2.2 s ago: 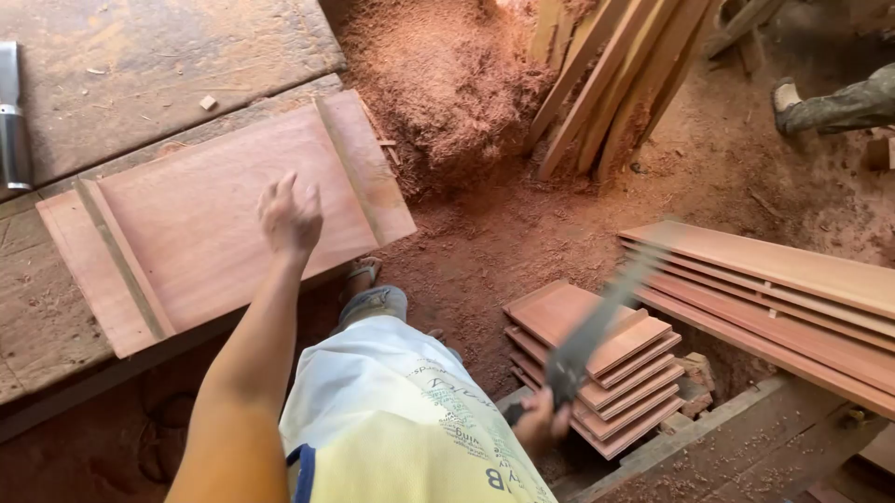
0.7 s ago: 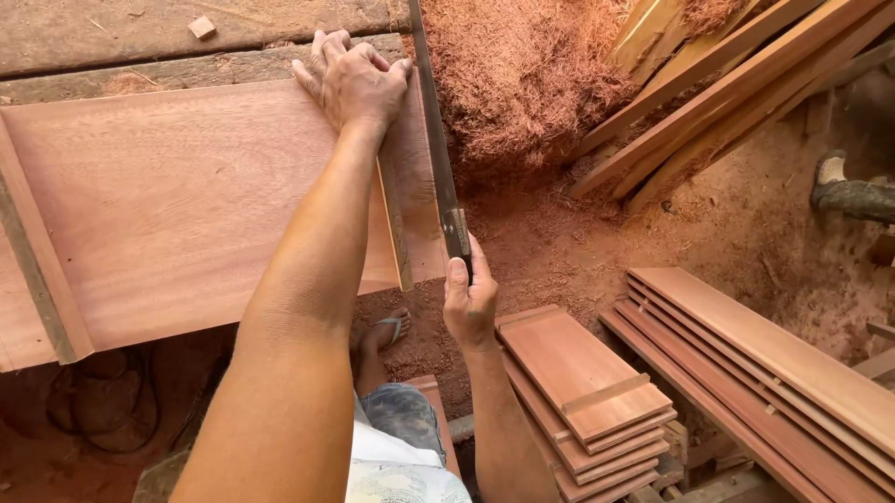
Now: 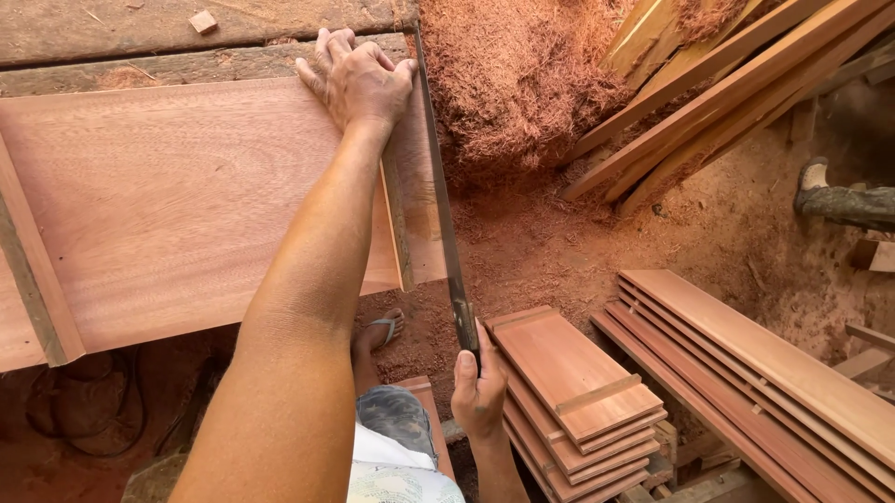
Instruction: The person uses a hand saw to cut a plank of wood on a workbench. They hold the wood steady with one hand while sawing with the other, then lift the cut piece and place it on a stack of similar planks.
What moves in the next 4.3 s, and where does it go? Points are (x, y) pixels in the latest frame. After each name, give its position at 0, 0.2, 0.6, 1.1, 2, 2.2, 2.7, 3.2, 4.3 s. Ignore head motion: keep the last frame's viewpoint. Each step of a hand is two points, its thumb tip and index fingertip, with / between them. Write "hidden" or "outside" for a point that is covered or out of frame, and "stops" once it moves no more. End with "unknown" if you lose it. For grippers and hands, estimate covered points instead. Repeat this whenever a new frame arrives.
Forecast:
hand saw with a dark handle: (443, 210) (440, 182) (443, 184) (447, 204) (443, 229) (434, 195) (442, 190) (447, 206) (444, 150)
left hand: (415, 66)/(397, 77) (416, 67)/(396, 78) (414, 68)/(396, 78) (415, 66)/(395, 77) (401, 67)/(380, 77) (392, 74)/(350, 70) (351, 100)/(326, 58) (354, 100)/(331, 56) (355, 84)/(331, 48)
right hand: (467, 351)/(472, 317) (466, 330)/(469, 297) (470, 328)/(472, 296) (477, 343)/(480, 310) (475, 369)/(475, 337) (460, 326)/(465, 293) (475, 322)/(476, 290) (476, 338)/(471, 309) (471, 272)/(483, 229)

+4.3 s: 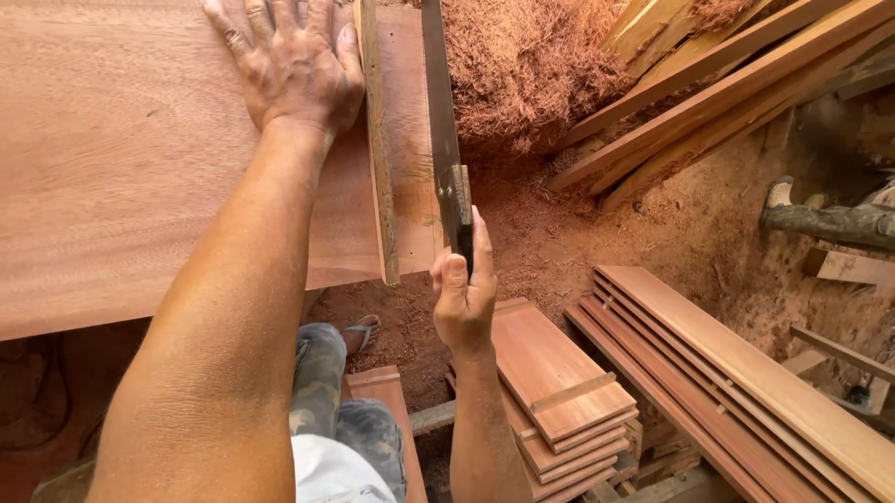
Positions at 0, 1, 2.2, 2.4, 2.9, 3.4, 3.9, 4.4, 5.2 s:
hand saw with a dark handle: (442, 112) (446, 205) (442, 176) (438, 77) (443, 98) (441, 124) (444, 134) (442, 146) (443, 100)
right hand: (455, 255)/(474, 210) (465, 373)/(445, 354) (458, 343)/(444, 333) (446, 204)/(446, 171) (448, 235)/(438, 212) (448, 259)/(449, 220) (449, 272)/(456, 229) (448, 286)/(452, 243) (452, 217)/(448, 183)

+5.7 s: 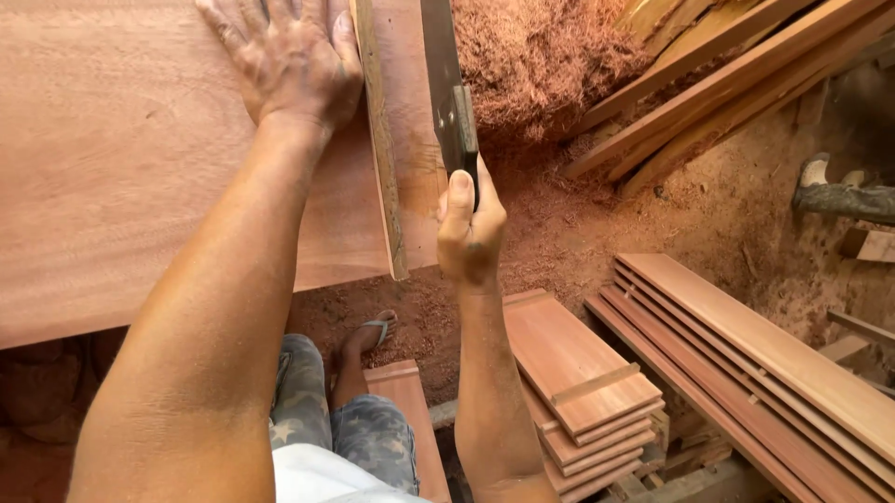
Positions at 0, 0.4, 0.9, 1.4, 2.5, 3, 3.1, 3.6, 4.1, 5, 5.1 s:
hand saw with a dark handle: (442, 63) (441, 106) (448, 141) (448, 153) (452, 153) (450, 152) (445, 104) (444, 125) (449, 161) (443, 125) (446, 165)
right hand: (459, 177)/(454, 145) (453, 241)/(447, 209) (468, 289)/(468, 253) (468, 306)/(470, 267) (476, 317)/(469, 288) (472, 301)/(475, 259) (462, 250)/(464, 207) (465, 276)/(460, 240) (469, 315)/(471, 275) (455, 266)/(455, 229) (464, 299)/(467, 259)

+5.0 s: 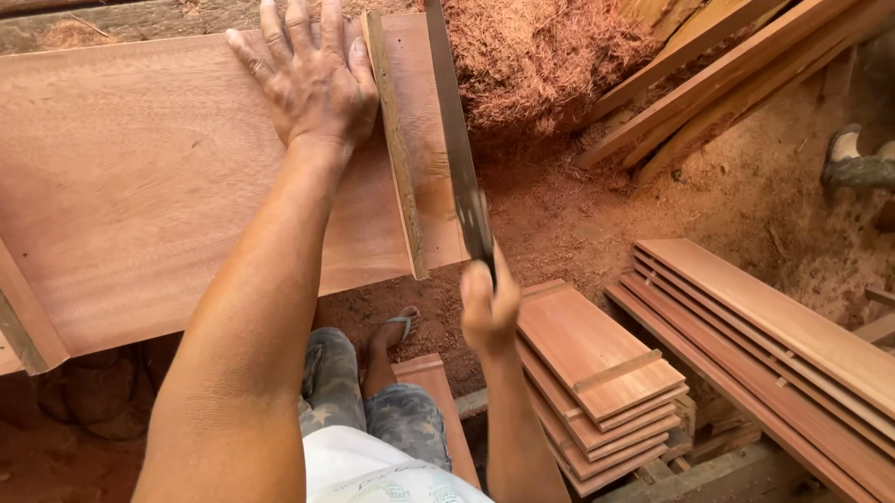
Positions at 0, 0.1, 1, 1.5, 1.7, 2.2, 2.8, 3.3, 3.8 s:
hand saw with a dark handle: (454, 133) (460, 171) (450, 102) (448, 97) (456, 166) (459, 170) (454, 134) (456, 162) (464, 180)
right hand: (475, 267)/(472, 231) (485, 298)/(485, 259) (471, 230)/(463, 196) (469, 215)/(463, 181) (486, 310)/(485, 271) (490, 317)/(488, 281) (479, 262)/(477, 223) (485, 290)/(480, 256) (488, 312)/(482, 278)

